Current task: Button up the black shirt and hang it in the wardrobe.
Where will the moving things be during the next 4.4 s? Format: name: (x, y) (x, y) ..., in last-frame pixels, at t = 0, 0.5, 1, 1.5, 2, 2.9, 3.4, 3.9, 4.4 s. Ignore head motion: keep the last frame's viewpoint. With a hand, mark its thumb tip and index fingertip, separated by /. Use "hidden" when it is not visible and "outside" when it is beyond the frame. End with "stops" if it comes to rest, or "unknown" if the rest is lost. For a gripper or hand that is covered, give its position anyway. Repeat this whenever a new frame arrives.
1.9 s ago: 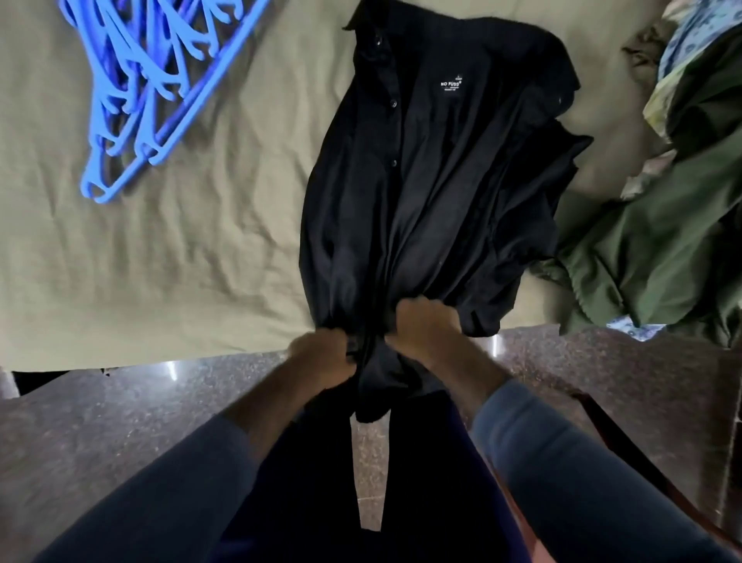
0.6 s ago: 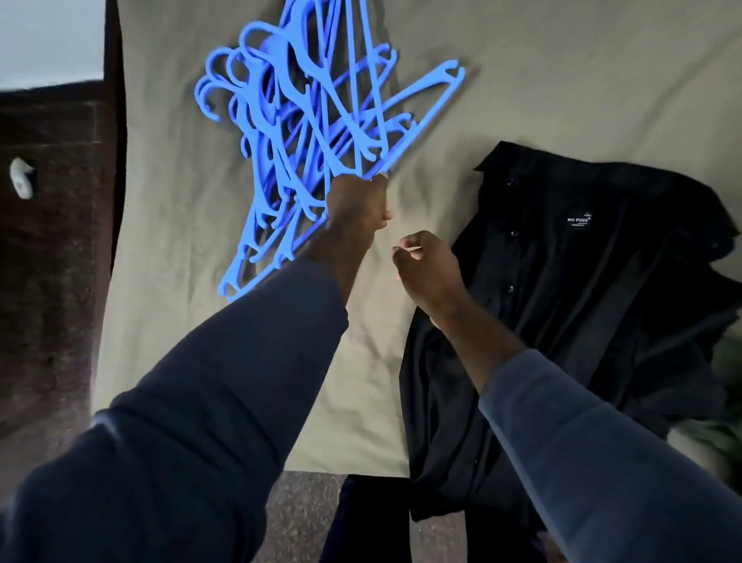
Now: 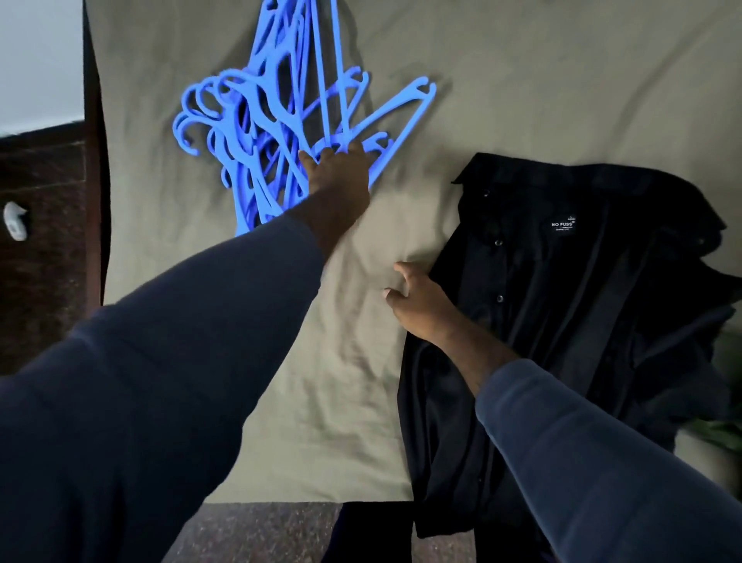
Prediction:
black button-up shirt: (556, 319) (556, 319) (556, 319) (560, 339) (579, 354) (565, 347) (548, 342) (542, 338) (555, 356)
blue plastic hanger: (292, 93) (571, 223) outside (725, 281) outside (594, 231) (564, 223) (549, 228) (532, 239)
left hand: (352, 182)/(347, 149) (477, 347)/(477, 321) (554, 329)/(542, 298) (516, 294)/(490, 272) (506, 297)/(500, 289) (545, 288)/(534, 299) (579, 265)/(572, 246) (558, 278)/(549, 267) (540, 292)/(535, 285)
right hand: (387, 286)/(397, 261) (511, 283)/(503, 285) (727, 301)/(726, 305) (644, 330)/(649, 327) (651, 284)/(668, 284) (563, 300)/(566, 290) (579, 282)/(575, 288) (631, 275)/(643, 284) outside

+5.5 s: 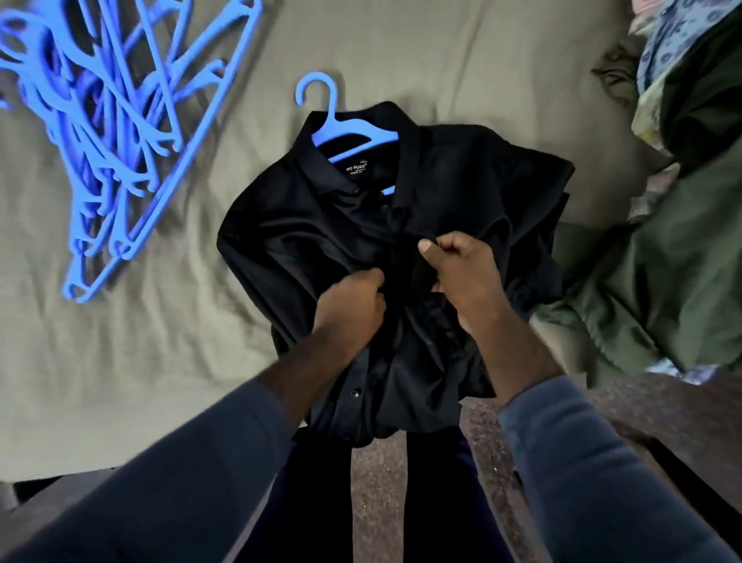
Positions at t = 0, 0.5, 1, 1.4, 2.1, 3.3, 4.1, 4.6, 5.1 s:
black button-up shirt: (400, 267) (404, 271) (393, 263) (392, 259) (384, 265) (379, 273) (379, 266) stops
left hand: (381, 295)/(377, 286) (381, 265)/(390, 267) (380, 240)/(372, 237) (376, 238)/(374, 233) (361, 258)/(358, 250) (370, 239)/(377, 237) (371, 226)/(372, 224) (374, 220)/(364, 209) (371, 218)/(381, 207)
right hand: (423, 239)/(428, 259) (428, 245)/(429, 253) (399, 262)/(401, 274) (402, 250)/(404, 260) (420, 229)/(413, 227) (377, 244)/(380, 249) (381, 233)/(382, 230) (381, 228)/(386, 223) (386, 225)/(385, 220)

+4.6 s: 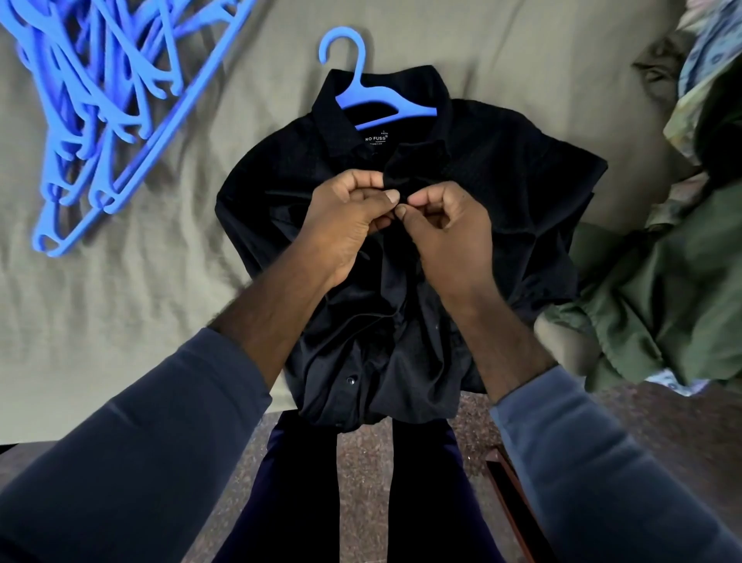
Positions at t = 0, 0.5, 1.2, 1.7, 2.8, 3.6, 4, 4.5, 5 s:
left hand: (395, 198)/(386, 185) (392, 196)/(406, 185) (398, 191)/(406, 181) (396, 199)/(409, 187) (410, 180)/(413, 169) (379, 195)/(372, 183) (373, 289)/(380, 276) (393, 272)/(393, 268) (382, 289)/(375, 278)
right hand: (402, 208)/(408, 203) (409, 206)/(408, 200) (414, 193)/(410, 200) (414, 203)/(414, 206) (426, 182)/(422, 178) (408, 251)/(420, 233) (423, 248)/(423, 256) (419, 270)/(421, 277) (405, 284)/(409, 287)

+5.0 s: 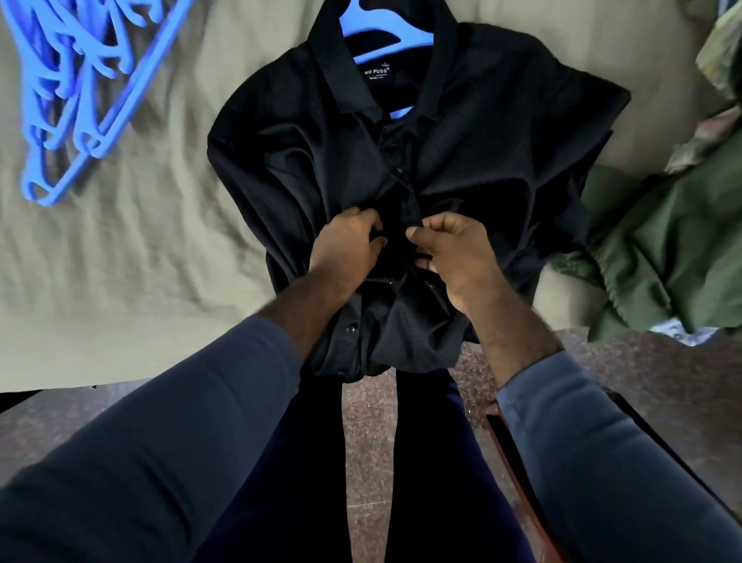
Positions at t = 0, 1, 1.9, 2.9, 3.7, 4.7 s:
left hand: (384, 239)/(376, 228) (392, 220)/(393, 221) (408, 191)/(412, 199) (386, 114)/(382, 109) (390, 202)/(387, 196) (384, 244)/(386, 232)
right hand: (407, 231)/(411, 234) (401, 220)/(407, 226) (406, 204)/(412, 212) (411, 229)/(419, 222) (413, 202)/(410, 214) (396, 246)/(394, 249)

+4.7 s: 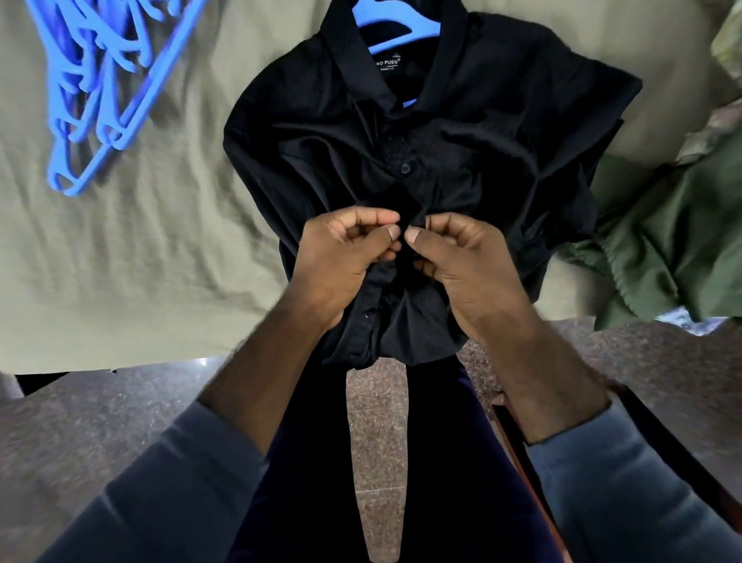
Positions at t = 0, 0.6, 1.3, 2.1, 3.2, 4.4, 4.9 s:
black button-up shirt: (415, 180) (412, 183) (423, 176) (425, 178) (428, 175) (418, 195) (392, 257)
left hand: (395, 231)/(397, 220) (390, 227)/(396, 215) (415, 216)/(418, 215) (432, 212)/(432, 218) (423, 212)/(417, 208) (372, 308)/(364, 304) (345, 359)/(351, 358)
right hand: (407, 234)/(405, 236) (415, 235)/(404, 230) (428, 223)/(431, 224) (450, 229)/(435, 219) (441, 214)/(439, 214) (422, 308)/(451, 331) (356, 364)/(368, 379)

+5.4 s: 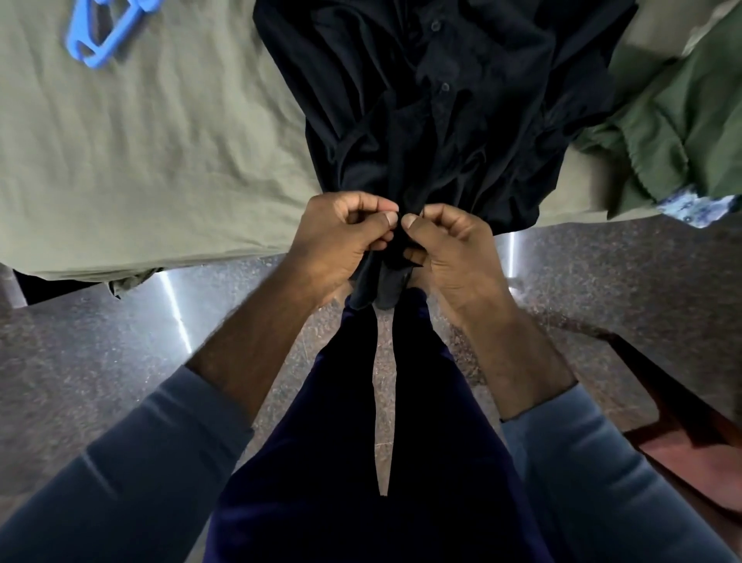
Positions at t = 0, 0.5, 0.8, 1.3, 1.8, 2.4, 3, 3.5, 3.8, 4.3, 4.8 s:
black button-up shirt: (441, 104) (444, 107) (446, 111) (451, 113) (455, 115) (450, 100) (445, 102) (447, 103) (444, 108) (463, 114) (457, 129)
left hand: (390, 218)/(395, 210) (402, 214)/(407, 207) (409, 214)/(420, 215) (418, 213)/(419, 207) (440, 200)/(441, 191) (428, 210)/(435, 208) (365, 212)/(373, 180) (433, 172)/(419, 163) (422, 179)/(417, 174) (439, 229)/(439, 226) (418, 247)/(427, 238)
right hand: (406, 221)/(404, 235) (420, 227)/(411, 223) (420, 224)/(423, 226) (426, 228)/(435, 221) (459, 202)/(455, 205) (479, 171)/(477, 194) (477, 181)/(480, 191) (474, 195)/(481, 199) (472, 200)/(482, 202) (449, 234)/(460, 238) (439, 250)/(440, 248)

